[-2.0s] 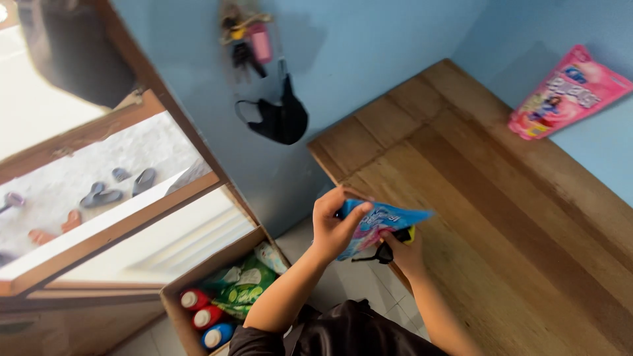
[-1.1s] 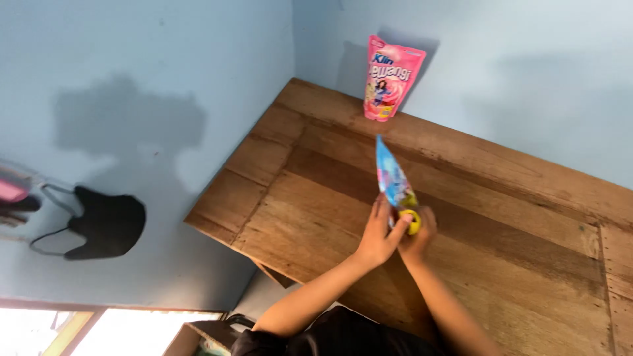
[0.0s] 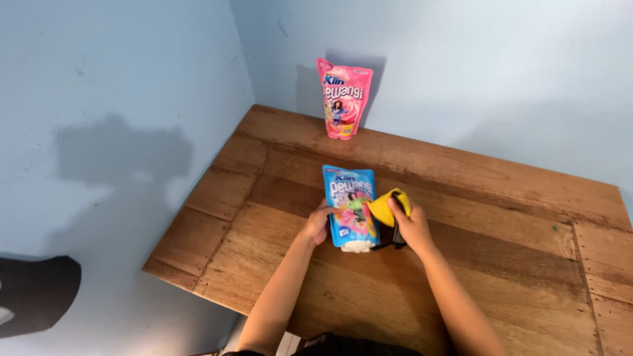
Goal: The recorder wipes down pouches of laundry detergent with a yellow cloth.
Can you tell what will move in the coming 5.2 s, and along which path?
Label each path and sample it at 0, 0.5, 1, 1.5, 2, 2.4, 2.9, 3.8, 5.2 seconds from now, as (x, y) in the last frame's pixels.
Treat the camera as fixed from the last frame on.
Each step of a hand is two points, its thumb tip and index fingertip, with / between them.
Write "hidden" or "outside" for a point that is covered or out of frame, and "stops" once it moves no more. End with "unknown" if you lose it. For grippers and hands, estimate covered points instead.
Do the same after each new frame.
blue detergent pouch: (351, 208) (371, 214) (368, 214) (362, 223) stops
yellow cloth with black trim: (390, 208) (368, 225) (368, 225) (388, 196) (374, 235) (375, 214) (389, 195) (368, 209) (362, 202)
left hand: (339, 211)/(341, 195) (352, 215)/(347, 189) (349, 217)/(344, 194) (343, 215)/(345, 198) (341, 216)/(345, 198) (340, 216)/(344, 200) (341, 216)/(345, 201) (338, 215)/(343, 198) (329, 208)/(338, 199)
right hand: (390, 201)/(390, 204) (343, 240)/(349, 208) (346, 243)/(349, 216) (366, 191)/(374, 178) (355, 250)/(357, 224) (359, 218)/(362, 201) (369, 191)/(372, 180) (361, 214)/(352, 206) (348, 203)/(351, 203)

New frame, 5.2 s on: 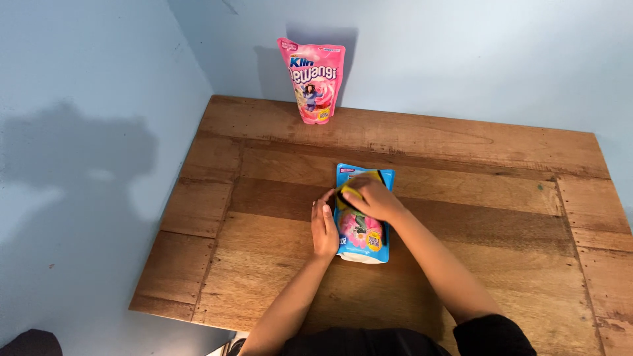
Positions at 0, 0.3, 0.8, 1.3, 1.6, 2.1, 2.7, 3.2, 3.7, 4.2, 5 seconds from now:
yellow cloth with black trim: (359, 191) (363, 173) (360, 210) (352, 218) (351, 185) (362, 178) (372, 229) (381, 180) (379, 211) (371, 236) (361, 209)
left hand: (326, 205)/(332, 192) (326, 204)/(333, 192) (303, 197)/(314, 183) (309, 196)/(321, 185) (339, 203)/(333, 186) (346, 209)/(338, 188) (343, 209)/(340, 186) (344, 208)/(340, 186) (342, 208)/(338, 186) (345, 209)/(339, 186) (338, 205)/(332, 186)
right hand: (345, 196)/(346, 194) (346, 174)/(348, 169) (349, 225)/(349, 227) (342, 232)/(339, 229) (340, 195)/(334, 188) (347, 183)/(350, 165) (359, 252)/(359, 225) (359, 192)/(367, 168) (370, 231)/(362, 206) (372, 265)/(355, 242) (355, 222)/(361, 225)

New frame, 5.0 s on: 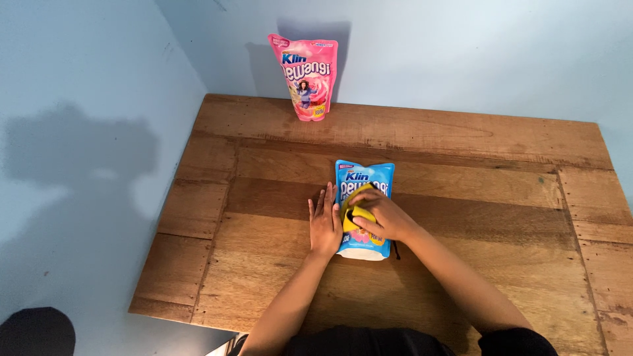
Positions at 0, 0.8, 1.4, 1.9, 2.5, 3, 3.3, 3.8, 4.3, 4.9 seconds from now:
blue detergent pouch: (364, 210) (363, 212) (363, 209) (363, 211) (362, 210) (363, 208) (362, 210) (363, 207) (360, 206) (353, 186)
yellow cloth with black trim: (360, 208) (362, 197) (366, 225) (367, 178) (364, 212) (366, 221) (367, 192) (411, 191) (424, 197) (424, 197)
left hand: (336, 205)/(330, 185) (337, 205)/(331, 185) (338, 205)/(333, 186) (337, 204)/(331, 185) (338, 204)/(333, 185) (337, 205)/(334, 187) (338, 204)/(333, 187) (344, 206)/(326, 187) (335, 201)/(330, 208) (363, 189)/(356, 197)
right hand: (354, 221)/(360, 224) (360, 207)/(351, 194) (361, 243)/(352, 228) (356, 185)/(356, 171) (360, 228)/(354, 214) (361, 236)/(351, 218) (361, 200)/(354, 188) (392, 199)/(400, 182) (406, 203)/(415, 186) (405, 203)/(413, 191)

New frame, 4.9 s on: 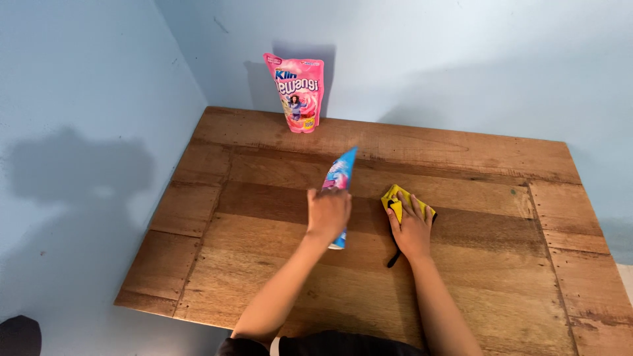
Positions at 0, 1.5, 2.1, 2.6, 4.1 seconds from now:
blue detergent pouch: (338, 193) (360, 205) stops
yellow cloth with black trim: (407, 206) (349, 225) (351, 228) (389, 207) (351, 202)
left hand: (348, 196)/(342, 204) (329, 222)/(329, 217) (329, 221)/(329, 218) (332, 214)/(330, 219) (330, 219)/(328, 217)
right hand: (389, 211)/(397, 200) (342, 242)/(339, 225) (342, 251)/(334, 236) (378, 214)/(379, 202) (342, 217)/(339, 204)

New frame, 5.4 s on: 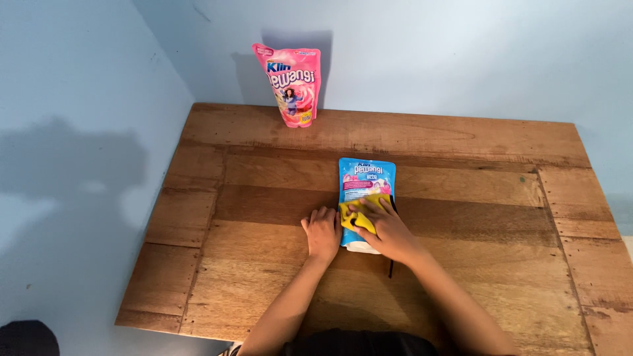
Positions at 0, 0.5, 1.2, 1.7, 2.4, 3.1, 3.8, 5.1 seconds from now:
blue detergent pouch: (367, 203) (365, 206) (366, 205) (366, 206) (365, 205) (367, 205) (362, 203) (325, 183)
yellow cloth with black trim: (364, 214) (378, 172) (366, 240) (362, 190) (382, 179) (404, 208) (412, 195) (397, 187)
left hand: (337, 216)/(335, 219) (339, 214)/(336, 220) (338, 215)/(335, 220) (339, 215)/(337, 219) (339, 213)/(336, 219) (340, 202)/(336, 206) (349, 174)/(351, 181) (347, 215)/(295, 185)
right hand: (355, 231)/(352, 211) (366, 179)/(370, 159) (365, 259)/(350, 245) (361, 195)/(358, 184) (377, 185)/(380, 175) (401, 205)/(407, 202) (406, 194)/(411, 193) (376, 201)/(381, 177)

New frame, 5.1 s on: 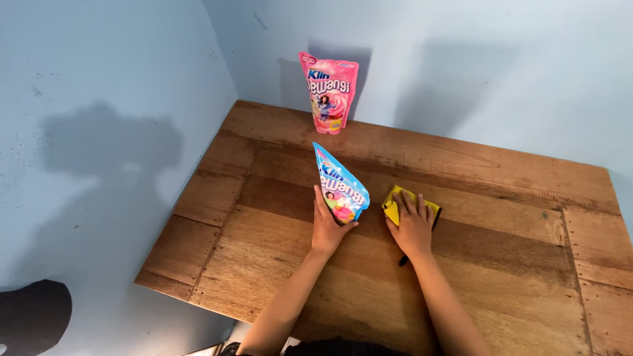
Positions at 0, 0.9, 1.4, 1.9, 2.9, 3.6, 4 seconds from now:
blue detergent pouch: (340, 190) (320, 129) (319, 120) (322, 117) (322, 117) (322, 117) hidden
yellow cloth with black trim: (409, 207) (402, 198) (403, 199) (402, 195) (317, 259) outside outside
left hand: (356, 224)/(312, 187) (337, 154)/(299, 129) (336, 145)/(297, 121) (338, 155)/(298, 127) (300, 289)/(270, 263) outside outside
right hand: (387, 217)/(396, 194) (381, 209)/(389, 187) (381, 212)/(389, 187) (384, 205)/(388, 183) (321, 283)/(296, 265) outside outside

